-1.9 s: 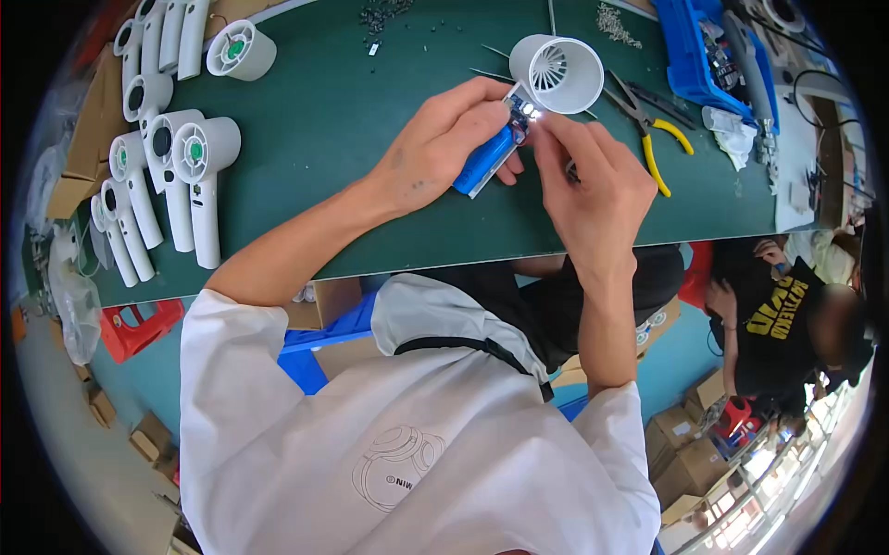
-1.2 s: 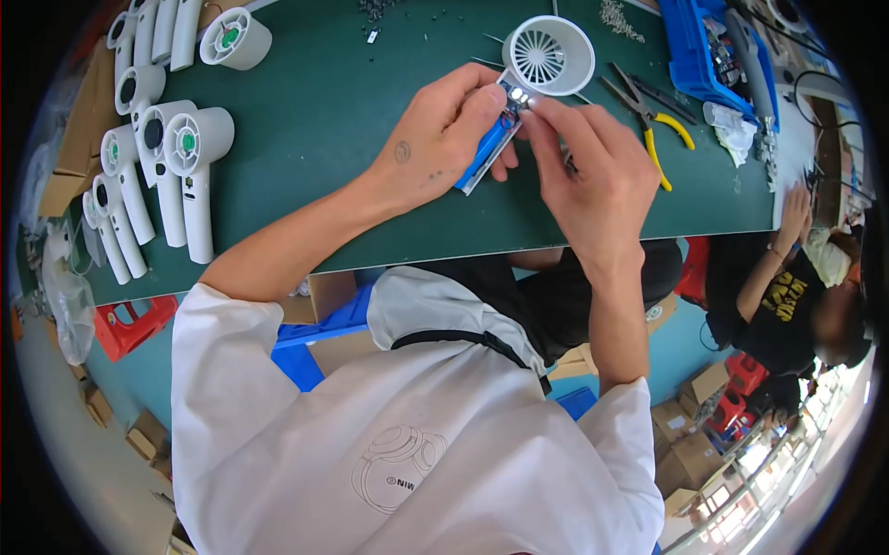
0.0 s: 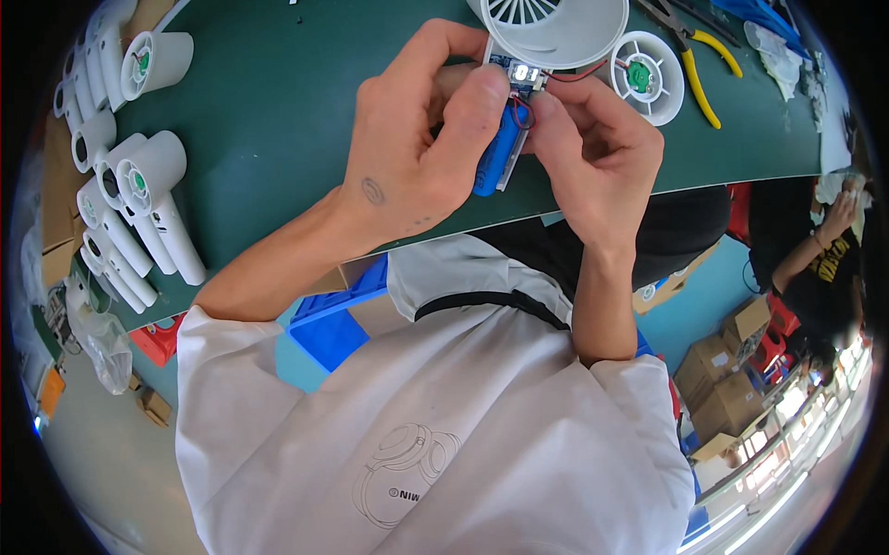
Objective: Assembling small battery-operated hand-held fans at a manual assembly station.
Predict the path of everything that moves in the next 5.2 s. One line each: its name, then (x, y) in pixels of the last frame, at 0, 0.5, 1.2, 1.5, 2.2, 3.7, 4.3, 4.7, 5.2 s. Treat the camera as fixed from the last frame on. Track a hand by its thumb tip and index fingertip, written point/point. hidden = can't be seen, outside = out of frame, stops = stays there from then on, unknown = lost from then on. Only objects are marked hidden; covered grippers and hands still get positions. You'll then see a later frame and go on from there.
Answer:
white fan housing with blue battery: (525, 75) (524, 52) (510, 45) (510, 45) (510, 45) (482, 53) (458, 42) (473, 48) (489, 60)
left hand: (496, 83)/(494, 68) (494, 64)/(502, 51) outside outside outside (487, 102)/(463, 36) (455, 82)/(422, 46) (464, 82)/(444, 40) (465, 92)/(473, 35)
right hand: (534, 103)/(529, 84) (566, 107)/(570, 83) (588, 115)/(609, 87) (556, 152)/(566, 131) (518, 158)/(523, 143) (499, 152)/(493, 148) (482, 145)/(479, 140) (497, 142)/(493, 137) (502, 141)/(497, 135)

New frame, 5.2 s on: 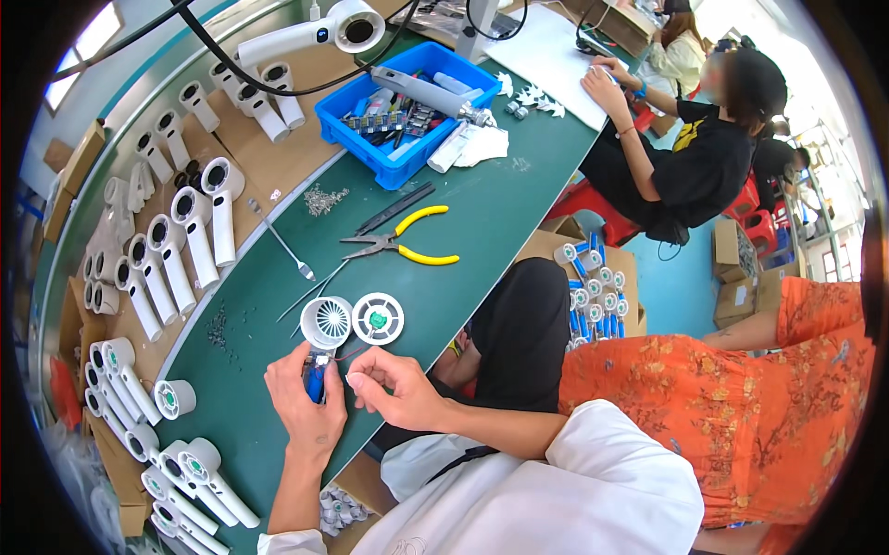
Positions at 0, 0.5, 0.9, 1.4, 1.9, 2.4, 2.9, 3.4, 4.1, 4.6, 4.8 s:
white fan housing with blue battery: (322, 350) (325, 352) (339, 334) (338, 347) (341, 347) (338, 348) (340, 349) (346, 347) (331, 356) (347, 346) (348, 347)
left hand: (328, 368)/(306, 345) (325, 369)/(313, 349) (324, 347)/(327, 329) (323, 358)/(323, 342) (325, 357)/(325, 343) (323, 357)/(323, 345) (326, 359)/(325, 346) (330, 356)/(332, 341) (313, 362)/(314, 350) (313, 349)/(317, 339) (321, 354)/(328, 347)
right hand: (354, 382)/(354, 379) (356, 378)/(356, 379) (365, 357)/(362, 357) (356, 351)/(354, 351) (356, 349)/(355, 352) (353, 349)/(356, 355) (352, 351)/(359, 359) (358, 347)/(361, 353) (345, 371)/(348, 367) (358, 352)/(361, 353) (360, 351)/(364, 355)

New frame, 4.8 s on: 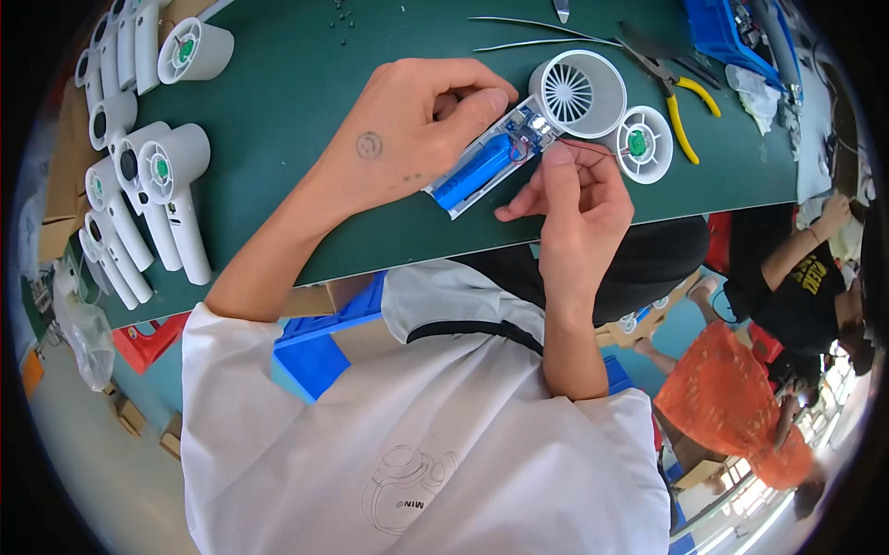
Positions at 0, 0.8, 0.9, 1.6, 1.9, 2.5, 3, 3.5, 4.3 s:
white fan housing with blue battery: (532, 125) (537, 123) (536, 122) (533, 121) (549, 124) (545, 139) (508, 139) (507, 141) (516, 145)
left hand: (495, 104)/(499, 103) (510, 116)/(504, 117) (509, 115)/(505, 118) (509, 120)/(507, 124) (523, 120)/(522, 118) (516, 140)/(519, 131) (480, 131)/(482, 123) (482, 136)/(488, 130) (493, 150)/(499, 138)
right hand: (557, 146)/(545, 152) (546, 145)/(536, 152) (546, 147)/(531, 149) (542, 143)/(529, 149) (551, 158)/(531, 143) (539, 172)/(534, 151) (515, 176)/(510, 144) (512, 179)/(513, 164) (512, 177)/(519, 176)

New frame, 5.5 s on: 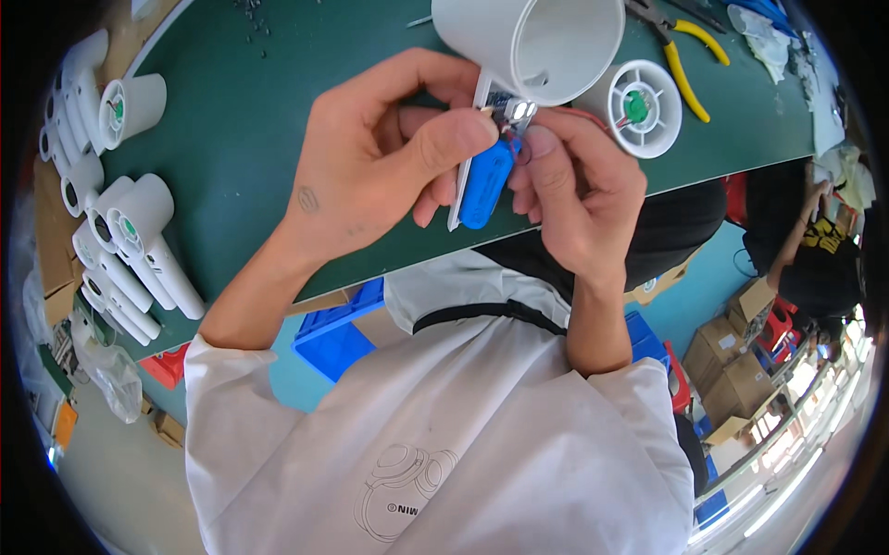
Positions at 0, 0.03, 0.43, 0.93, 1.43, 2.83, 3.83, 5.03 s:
white fan housing with blue battery: (511, 100) (507, 100) (491, 104) (498, 82) (489, 78) (487, 81) (440, 68) (460, 98)
white round fan motor module with wires: (635, 107) (635, 107) (635, 107) (635, 107) (635, 107) (635, 107) (563, 122) (632, 197)
left hand: (482, 127)/(486, 105) (481, 128)/(486, 106) (494, 155)/(484, 96) (507, 171)/(494, 84) (503, 169)/(483, 79) (492, 155)/(481, 86) (449, 105)/(433, 79) (453, 132)/(451, 70)
right hand: (530, 138)/(509, 118) (528, 138)/(508, 121) (515, 143)/(496, 123) (523, 133)/(503, 108) (535, 144)/(527, 110) (588, 139)/(650, 79) (526, 154)/(523, 133) (612, 223)/(683, 159)

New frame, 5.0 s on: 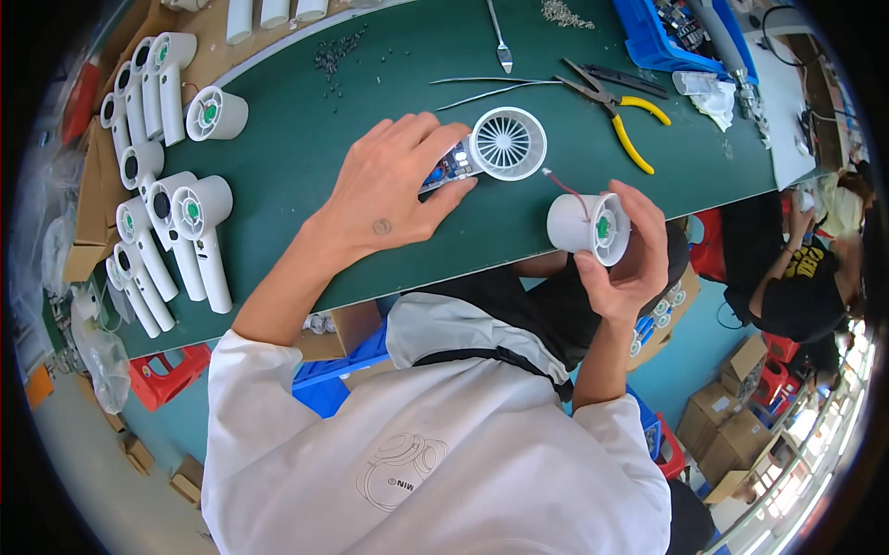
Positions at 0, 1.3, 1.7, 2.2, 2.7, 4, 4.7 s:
white round fan motor module with wires: (590, 228) (532, 229) (534, 233) (550, 236) (593, 241) (531, 129) (511, 127)
left hand: (461, 184)/(463, 138) (461, 228)/(466, 221) (461, 218)/(467, 214) (467, 224)/(475, 218) (490, 250)/(502, 205) (455, 145)/(470, 129) (465, 150)/(456, 143)
right hand: (578, 251)/(627, 194) (504, 270)/(521, 236) (505, 272)/(523, 241) (523, 272)/(543, 239) (557, 282)/(610, 220) (544, 162)/(498, 72) (522, 164)/(480, 86)

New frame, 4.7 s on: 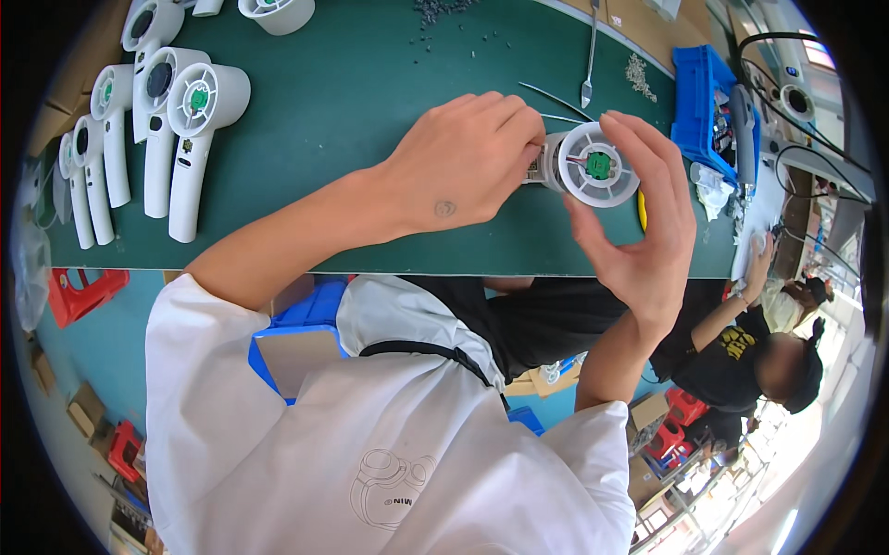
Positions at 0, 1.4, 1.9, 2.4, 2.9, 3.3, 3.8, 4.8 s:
white round fan motor module with wires: (597, 165) (589, 166) (586, 166) (586, 174) (578, 176) (576, 172) (579, 179) (565, 185)
left hand: (525, 159)/(520, 148) (525, 165)/(526, 153) (524, 146)/(524, 141) (524, 167)/(526, 166) (521, 133)/(515, 131) (524, 150)/(520, 145) (517, 187)/(523, 186) (503, 200)/(510, 201)
right hand: (584, 198)/(606, 125) (568, 202)/(615, 132) (601, 198)/(611, 137) (596, 197)/(610, 147) (590, 199)/(605, 147) (569, 206)/(601, 146) (579, 204)/(603, 152) (564, 186)/(562, 151)

